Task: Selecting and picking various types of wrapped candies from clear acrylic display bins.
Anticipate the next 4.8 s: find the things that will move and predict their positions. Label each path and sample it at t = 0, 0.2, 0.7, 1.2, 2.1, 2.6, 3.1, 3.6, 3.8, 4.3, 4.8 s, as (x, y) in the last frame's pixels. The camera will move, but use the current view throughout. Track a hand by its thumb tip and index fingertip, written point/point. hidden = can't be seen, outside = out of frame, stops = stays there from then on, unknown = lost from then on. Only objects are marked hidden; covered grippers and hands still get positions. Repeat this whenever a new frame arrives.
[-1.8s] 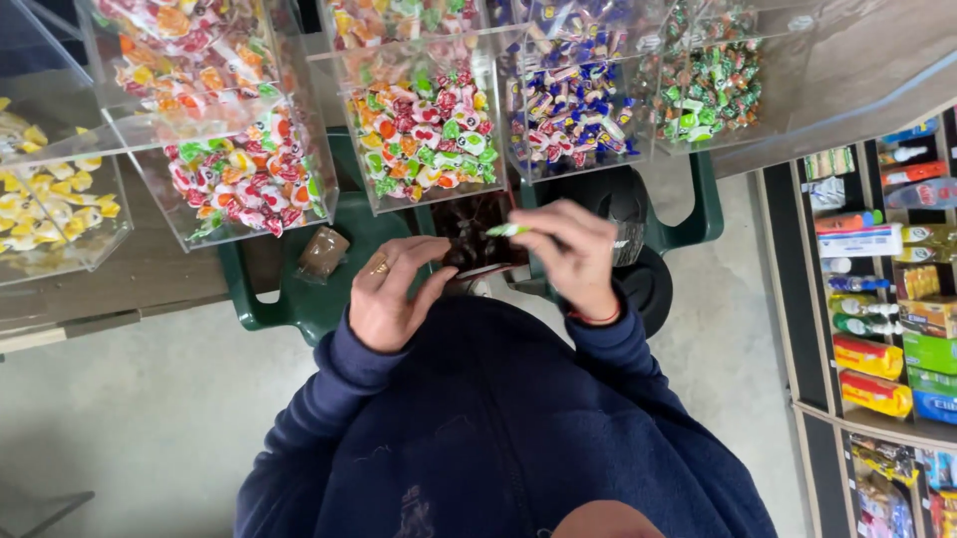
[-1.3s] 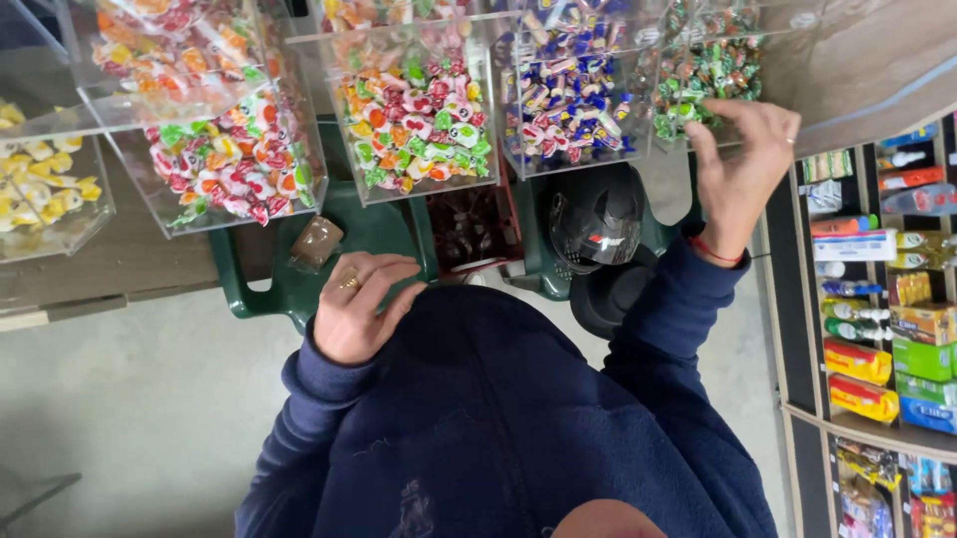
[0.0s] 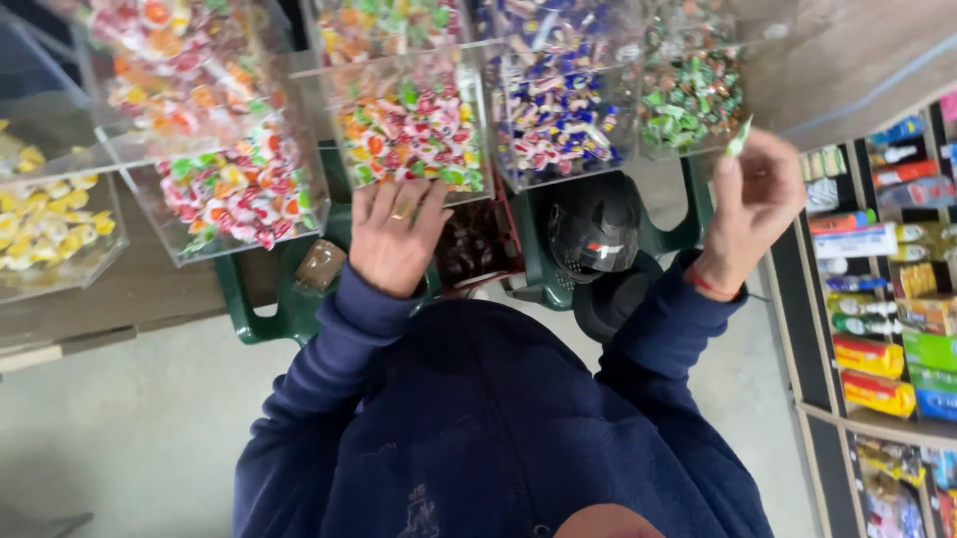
green wrapped candy: (737, 140) (700, 109) hidden hidden hidden hidden hidden hidden hidden hidden hidden
green wrapped candy: hidden hidden hidden (460, 199) (669, 156) hidden hidden hidden hidden hidden hidden
green wrapped candy: hidden hidden hidden hidden hidden hidden hidden hidden (424, 131) (442, 130) (706, 133)
left hand: (445, 215)/(442, 181) (446, 208)/(436, 171) (437, 208)/(433, 172) (445, 218)/(441, 192) (409, 206)/(408, 195) (416, 178)/(404, 166) (416, 170)/(406, 163) (415, 180)/(405, 147) (418, 173)/(414, 151) (425, 180)/(410, 151) (467, 207)/(416, 132)
right hand: (724, 154)/(743, 138) (699, 116)/(722, 108) (672, 125)/(675, 133) (457, 210)/(452, 187) (621, 160)/(648, 150) (432, 149)/(433, 139) (438, 154)/(434, 145) (429, 148)/(424, 114) (430, 149)/(423, 114) (439, 140)/(432, 112) (691, 134)/(715, 126)

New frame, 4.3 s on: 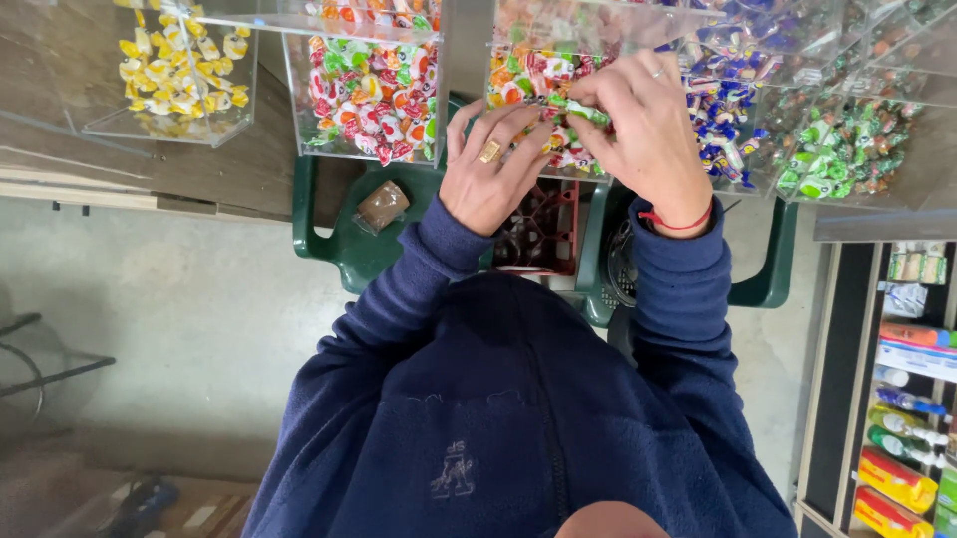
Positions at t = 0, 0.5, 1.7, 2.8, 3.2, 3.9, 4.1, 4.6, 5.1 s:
green wrapped candy: (585, 111) (853, 188) hidden hidden hidden hidden hidden hidden hidden
red and white wrapped candy: hidden hidden hidden hidden (643, 197) (750, 195) hidden hidden hidden
red and white wrapped candy: hidden hidden hidden (369, 176) (484, 212) hidden hidden hidden hidden
left hand: (545, 156)/(547, 122) (580, 194)/(561, 106) (420, 204)/(405, 197) (375, 183)/(367, 169) (491, 219)/(485, 198) (662, 226)/(691, 205) (536, 249)/(557, 224) (312, 164)/(315, 150) (323, 164)/(313, 163)
right hand: (576, 120)/(583, 90) (836, 185)/(866, 184) (519, 210)/(540, 205) (423, 154)/(426, 137) (633, 200)/(648, 182) (758, 209)/(763, 206) (656, 236)/(671, 233) (349, 184)/(354, 172) (348, 174)/(351, 155)

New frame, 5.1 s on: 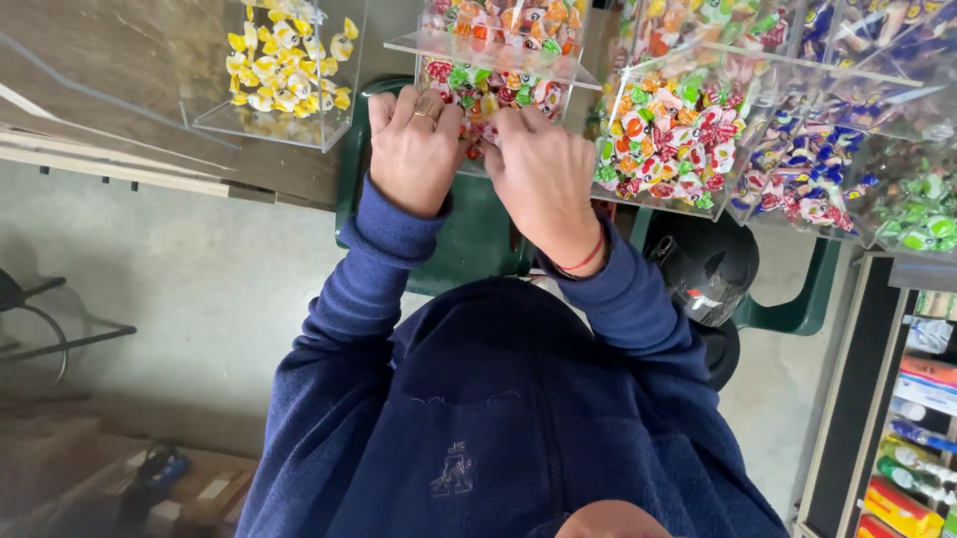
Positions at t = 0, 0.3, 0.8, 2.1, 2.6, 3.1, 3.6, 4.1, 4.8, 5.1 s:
red and white wrapped candy: (489, 134) (557, 189) (811, 205) hidden hidden hidden hidden hidden hidden hidden
orange and white wrapped candy: hidden hidden hidden (702, 155) (636, 137) hidden hidden hidden hidden hidden
left hand: (456, 133)/(448, 130) (479, 149)/(469, 132) (461, 131)/(467, 110) (496, 191)/(498, 184) (457, 183)/(457, 179) (478, 137)/(495, 113) (523, 101)/(526, 89) (273, 53)/(266, 55) (474, 108)/(474, 67) (521, 143)/(517, 98)
right hand: (489, 146)/(500, 127) (568, 199)/(577, 187) (807, 209)/(837, 212) (708, 166)/(722, 164) (637, 151)/(647, 149) (633, 185)/(645, 188) (639, 205)/(653, 215) (613, 219)/(623, 216) (578, 231)/(578, 226) (572, 236)/(572, 230)

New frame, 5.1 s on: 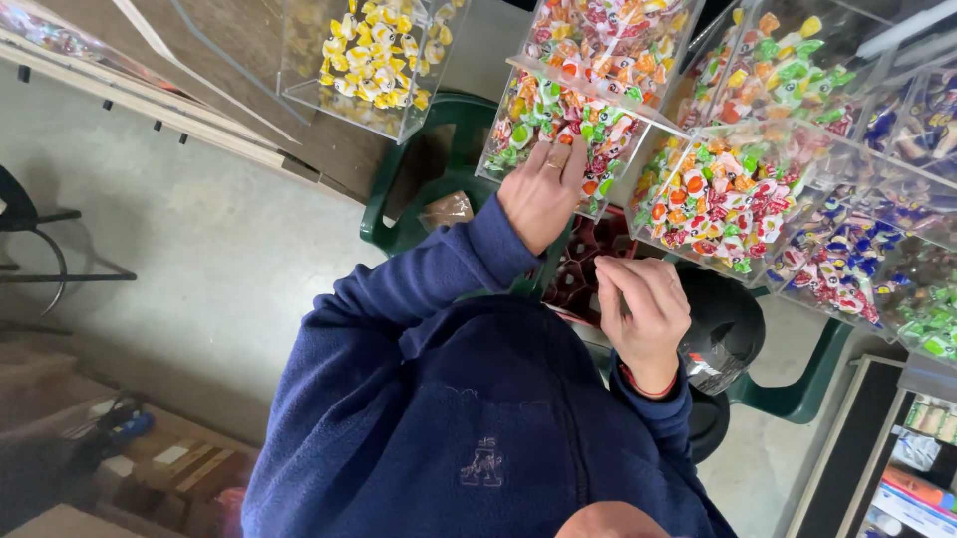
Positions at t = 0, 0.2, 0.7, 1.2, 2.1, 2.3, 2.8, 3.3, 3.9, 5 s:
bunch of red and white wrapped candies: hidden hidden hidden (590, 229) (663, 296) (692, 309) (817, 287) hidden hidden hidden
left hand: (570, 174)/(575, 133) (517, 144)/(531, 103) (538, 178)/(537, 155) (577, 243)/(575, 215) (629, 274)/(639, 268) (664, 297)/(688, 286) (592, 291)/(623, 275) (499, 243)/(512, 227) (548, 197)/(556, 187) (667, 207)/(656, 204)
right hand: (601, 267)/(604, 260) (603, 268)/(604, 263) (604, 199)/(594, 184) (588, 238)/(594, 203) (673, 335)/(672, 319) (695, 322)/(705, 312) (791, 287)/(826, 283) (788, 302)/(812, 302) (753, 326)/(768, 327) (731, 302)/(727, 294)

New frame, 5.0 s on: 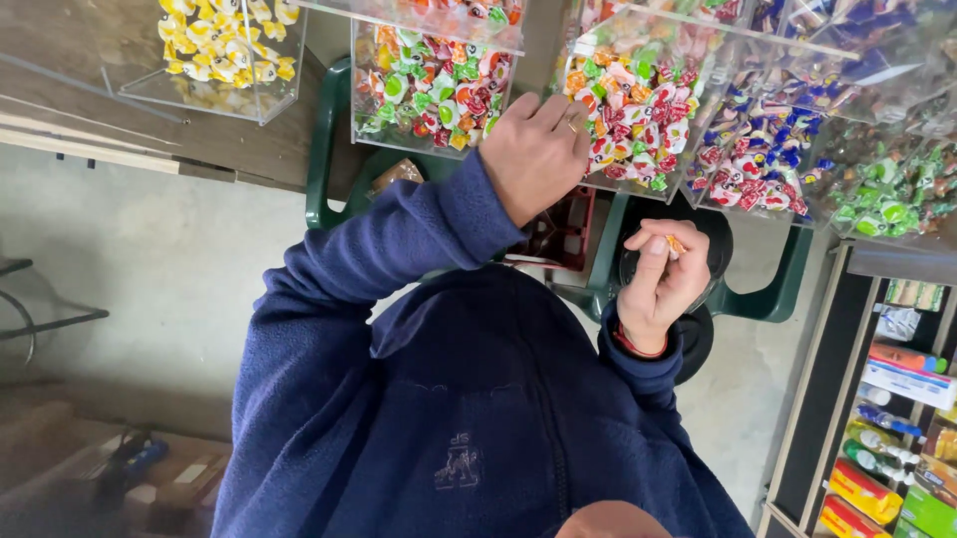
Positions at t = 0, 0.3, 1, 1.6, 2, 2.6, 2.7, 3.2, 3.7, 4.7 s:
bunch of orange wrapped candies: (674, 245) (682, 245) (624, 269) (592, 245) (571, 230) (562, 273) (565, 276) (585, 276) (606, 277) (867, 224)
green wrapped candy: hidden hidden hidden hidden hidden hidden hidden hidden (573, 259) (816, 207)
left hand: (577, 148)/(567, 147) (571, 144)/(561, 137) (579, 209)/(615, 168) (588, 154)/(606, 127) (540, 295)/(567, 271) (371, 186)/(378, 162) (382, 151)/(386, 127) (392, 87)/(395, 79) (553, 267)/(544, 278) (514, 278)/(532, 266)
right hand: (658, 234)/(654, 227) (663, 234)/(659, 223) (638, 220)/(620, 245) (653, 229)/(632, 247) (600, 247)/(552, 251) (566, 263)/(555, 270) (576, 266)/(560, 276) (603, 262)/(580, 283) (583, 263)/(578, 250) (849, 200)/(861, 206)

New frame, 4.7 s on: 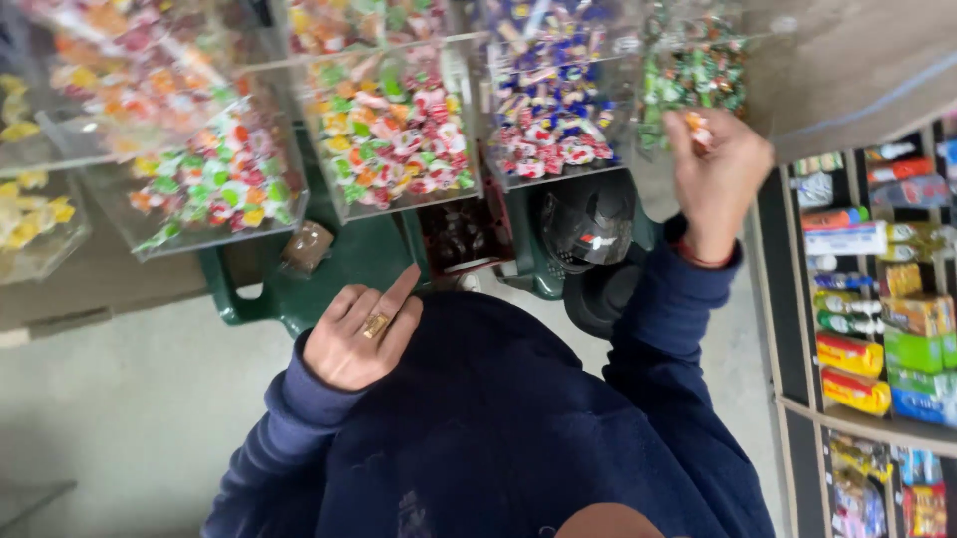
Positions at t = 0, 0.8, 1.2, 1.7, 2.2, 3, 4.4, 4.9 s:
bunch of orange wrapped candies: (698, 130) (706, 214) (680, 223) (465, 256) (423, 277) (768, 144) (661, 229) (481, 271)
left hand: (394, 311)/(403, 295) (208, 174)/(199, 174) (256, 166)/(236, 151) (209, 192)/(190, 170) (337, 297)/(307, 262) (358, 322)/(348, 291) (268, 187)/(248, 159) (382, 283)/(368, 266)
right hand: (674, 115)/(688, 116) (695, 193)/(695, 226) (667, 200)/(656, 230) (425, 242)/(430, 241) (407, 259)/(402, 247) (771, 142)/(769, 132) (648, 218)/(635, 231) (423, 263)/(422, 238)

